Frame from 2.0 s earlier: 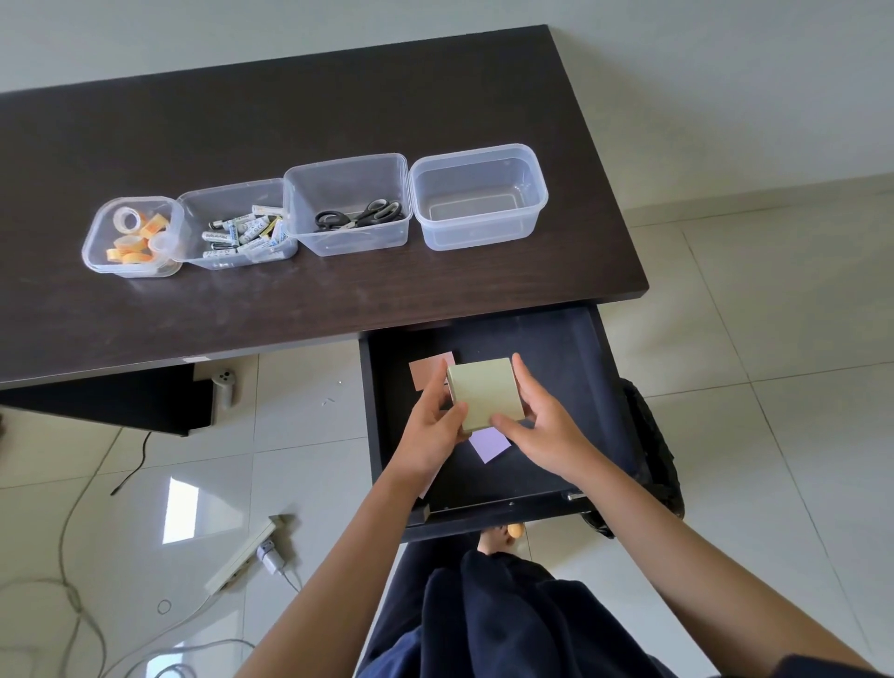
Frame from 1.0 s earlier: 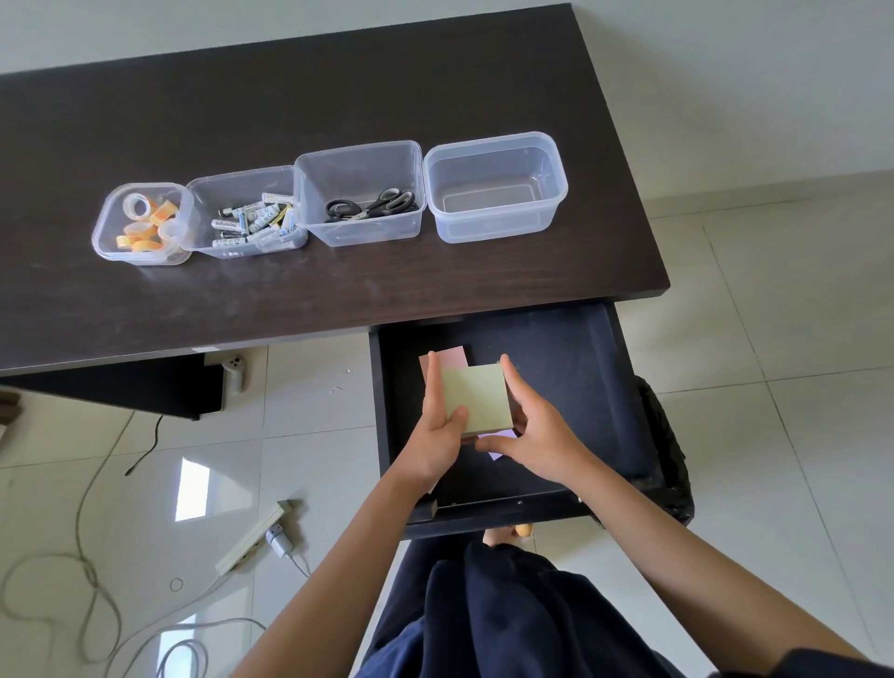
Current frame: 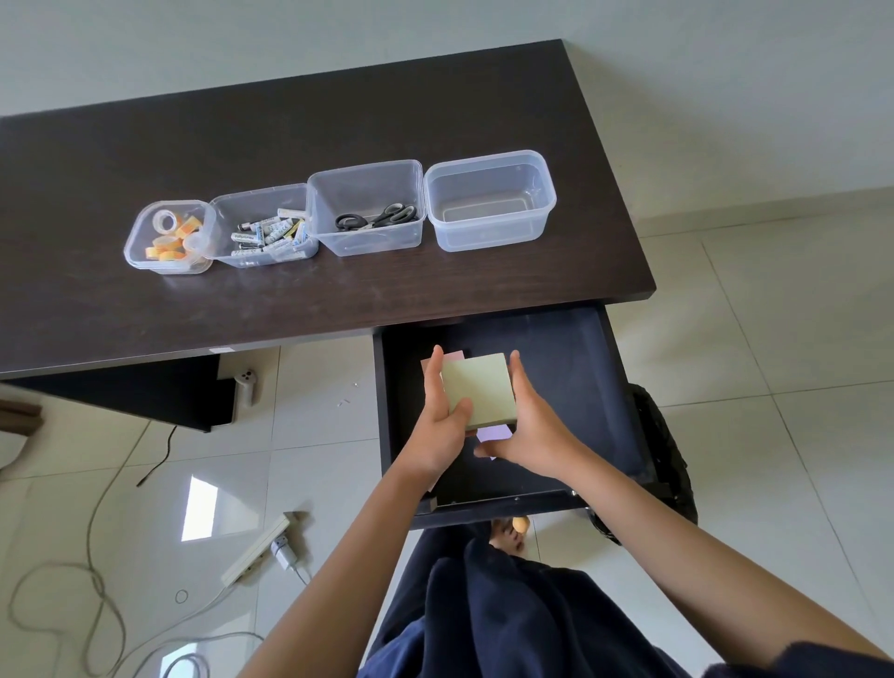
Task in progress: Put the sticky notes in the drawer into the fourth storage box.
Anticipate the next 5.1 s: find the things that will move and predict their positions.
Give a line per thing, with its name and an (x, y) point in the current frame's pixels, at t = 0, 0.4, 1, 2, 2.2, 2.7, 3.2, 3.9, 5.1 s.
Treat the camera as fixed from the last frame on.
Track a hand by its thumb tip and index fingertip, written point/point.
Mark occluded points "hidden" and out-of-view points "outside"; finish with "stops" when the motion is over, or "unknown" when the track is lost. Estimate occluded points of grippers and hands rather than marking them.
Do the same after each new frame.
pale green sticky note stack: (479, 390) (477, 402) (408, 410) (401, 404) (397, 406) (431, 398) (431, 382) (373, 400) (380, 415)
purple sticky note pad: (493, 433) (493, 433) (488, 429) (477, 364) (423, 386) (404, 389) (403, 383) (344, 408) (357, 374)
pink sticky note pad: (444, 361) (444, 361) (444, 361) (444, 361) hidden hidden hidden (439, 368) (367, 369)
left hand: (469, 400)/(440, 346) (466, 413)/(461, 373) (399, 420)/(374, 382) (379, 409)/(384, 368) (389, 408)/(393, 361) (384, 395)/(380, 347) (395, 383)/(385, 344) (334, 407)/(314, 370) (364, 387)/(348, 346)
right hand: (471, 445)/(512, 348) (460, 457)/(489, 376) (482, 440)/(499, 392) (475, 375)/(487, 336) (429, 401)/(430, 355) (408, 408)/(414, 364) (415, 397)/(423, 363) (451, 379)/(448, 358) (382, 390)/(390, 343)

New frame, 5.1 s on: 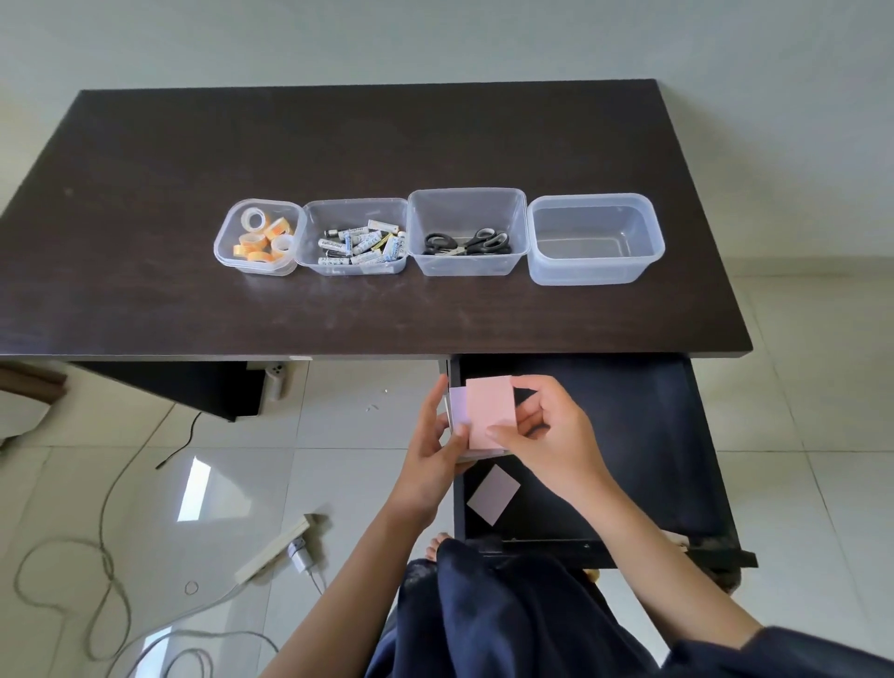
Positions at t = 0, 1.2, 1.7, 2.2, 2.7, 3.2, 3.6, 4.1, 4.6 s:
pale green sticky note stack: (482, 454) (457, 436) (460, 448) (490, 462) (489, 433) (486, 426) (484, 421) (481, 415) (497, 390)
pink sticky note pad: (490, 412) (424, 440) (426, 451) (456, 445) (430, 426) (429, 406) hidden hidden hidden
purple sticky note pad: (493, 495) (493, 492) (495, 496) (516, 423) (461, 432) (460, 419) (460, 419) (442, 418) (461, 401)
left hand: (468, 423)/(451, 378) (417, 433)/(405, 403) (414, 445)/(408, 415) (447, 442)/(441, 409) (440, 434)/(438, 404) (436, 411)/(434, 383) (434, 405)/(439, 377) (430, 397)/(427, 372) (452, 379)/(443, 351)
right hand: (491, 430)/(507, 384) (494, 501)/(514, 447) (496, 501)/(502, 473) (523, 408)/(530, 396) (457, 431)/(461, 384) (447, 453)/(489, 369) (448, 456)/(482, 373) (451, 436)/(493, 372) (482, 391)/(510, 361)

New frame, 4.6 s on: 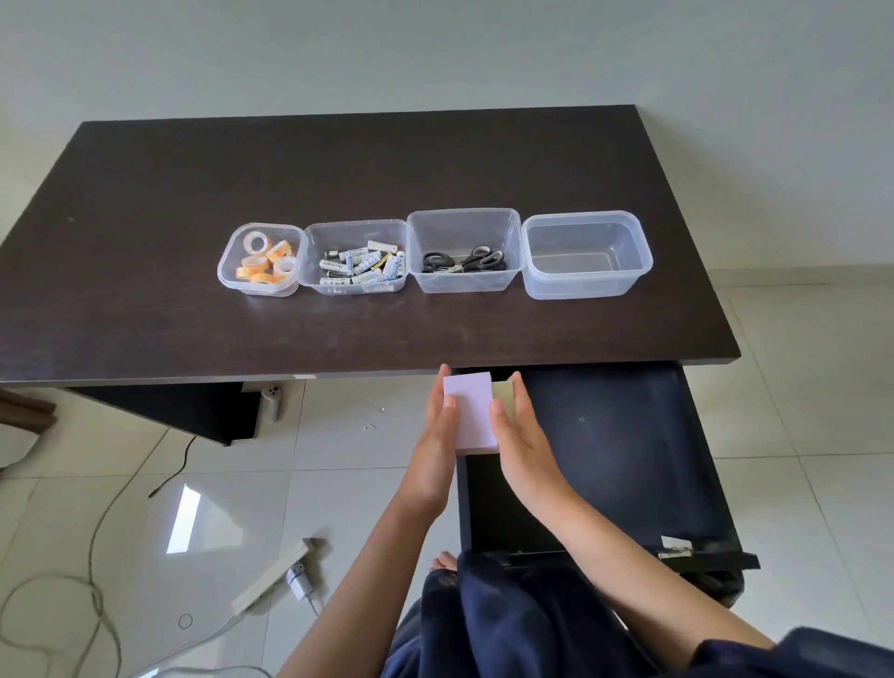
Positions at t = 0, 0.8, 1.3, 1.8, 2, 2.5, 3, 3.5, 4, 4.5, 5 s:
pale green sticky note stack: (503, 398) (583, 258) (579, 259) (571, 272) (572, 278) (569, 277) (570, 275) (569, 271) (571, 276) (568, 268) (564, 260)
purple sticky note pad: (469, 410) (560, 236) (548, 241) (548, 249) (552, 254) (550, 252) stops
left hand: (460, 389)/(449, 362) (553, 199)/(558, 227) (550, 284)/(523, 202) (558, 279)/(530, 217) stops
right hand: (489, 400)/(514, 370) (563, 232)/(574, 222) (549, 234)/(567, 217) (549, 250)/(554, 245) (550, 254)/(563, 252) (554, 257)/(564, 259) (565, 254)/(566, 246) (568, 269)/(565, 257) (568, 247)/(565, 241) (559, 265)/(558, 248) (571, 254)/(579, 231)

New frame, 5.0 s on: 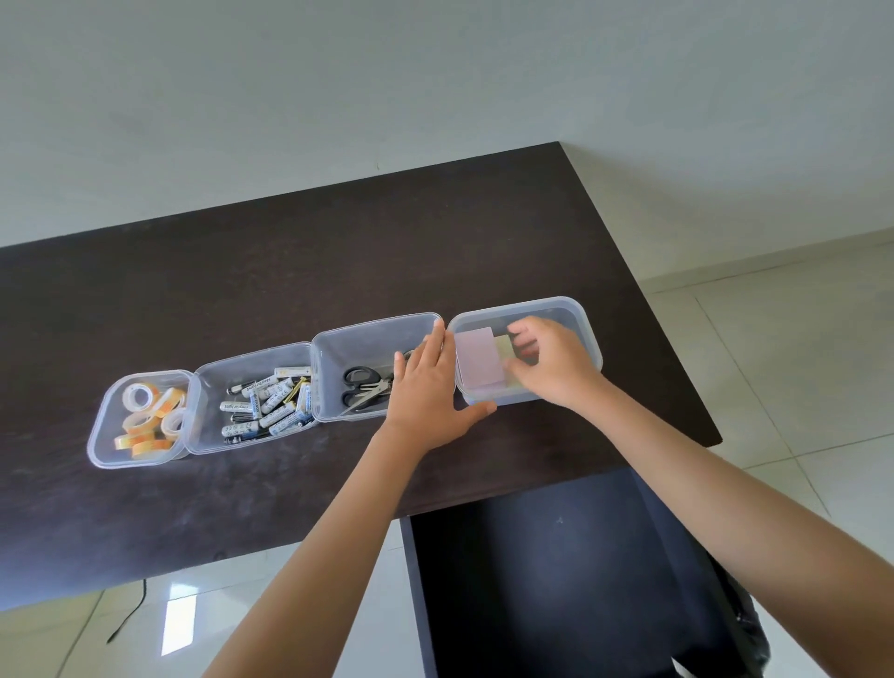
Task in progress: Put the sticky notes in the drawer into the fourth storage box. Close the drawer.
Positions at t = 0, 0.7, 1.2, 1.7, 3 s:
black desk drawer: (562, 587) (562, 587) (562, 564) (568, 576) (520, 477)
left hand: (493, 398)/(450, 322) outside/(509, 654) outside outside (432, 524)/(403, 498)
right hand: (505, 360)/(510, 328) outside outside outside (524, 510)/(590, 490)

